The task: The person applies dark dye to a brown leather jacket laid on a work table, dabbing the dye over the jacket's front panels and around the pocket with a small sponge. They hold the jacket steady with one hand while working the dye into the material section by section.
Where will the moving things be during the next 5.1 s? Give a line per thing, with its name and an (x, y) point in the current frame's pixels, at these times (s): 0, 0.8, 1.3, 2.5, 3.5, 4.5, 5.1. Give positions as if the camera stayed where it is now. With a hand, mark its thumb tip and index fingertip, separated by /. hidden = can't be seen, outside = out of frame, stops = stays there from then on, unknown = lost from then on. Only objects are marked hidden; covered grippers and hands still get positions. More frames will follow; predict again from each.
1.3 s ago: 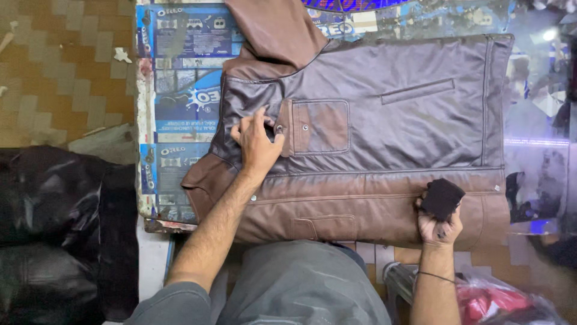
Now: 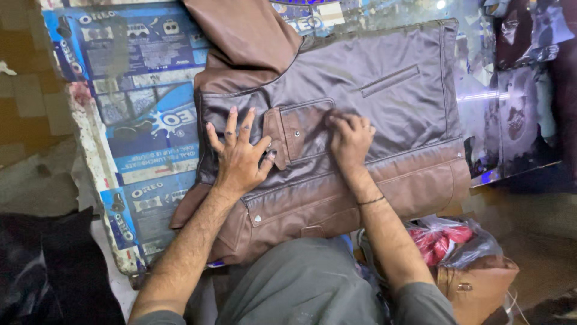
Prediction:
small dark dye sponge: (334, 118) (343, 138) (329, 103) (292, 143) (296, 156) (286, 120) (288, 130)
right hand: (327, 130)/(324, 124) (342, 150)/(336, 142) (325, 119)/(319, 107) (309, 146)/(295, 140) (307, 165)/(301, 155) (293, 129)/(291, 119) (288, 142)/(287, 132)

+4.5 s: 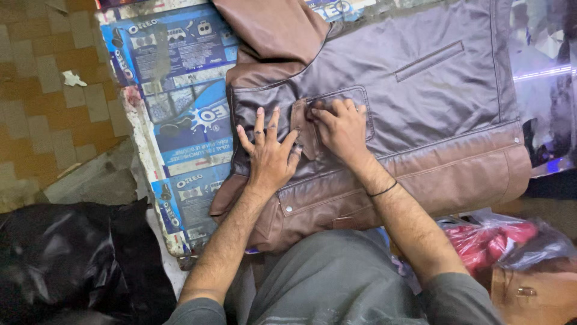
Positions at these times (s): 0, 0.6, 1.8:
small dark dye sponge: (315, 109) (317, 120) (335, 142)
right hand: (322, 118)/(320, 107) (317, 131)/(317, 121) (336, 153)/(334, 143)

